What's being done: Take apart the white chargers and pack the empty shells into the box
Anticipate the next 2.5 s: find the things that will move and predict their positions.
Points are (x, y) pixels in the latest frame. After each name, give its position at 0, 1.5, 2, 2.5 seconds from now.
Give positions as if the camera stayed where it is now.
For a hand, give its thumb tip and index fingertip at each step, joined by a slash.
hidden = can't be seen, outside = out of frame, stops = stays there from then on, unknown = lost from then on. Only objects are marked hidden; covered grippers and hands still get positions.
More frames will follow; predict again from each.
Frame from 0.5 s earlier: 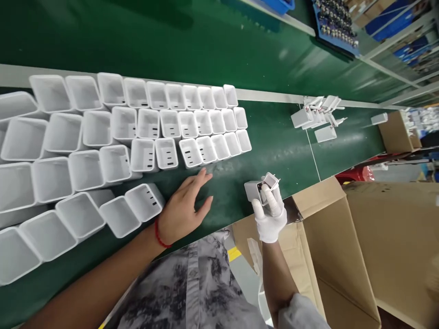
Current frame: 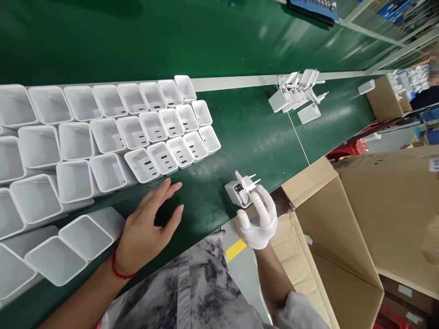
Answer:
white charger with loose plug cap: (239, 191) (270, 154) (306, 116) (306, 112)
left hand: (180, 204)/(174, 176) (179, 205)/(179, 181) stops
right hand: (238, 208)/(254, 193) (272, 157)/(277, 143) (306, 120)/(309, 112) (302, 118)/(313, 111)

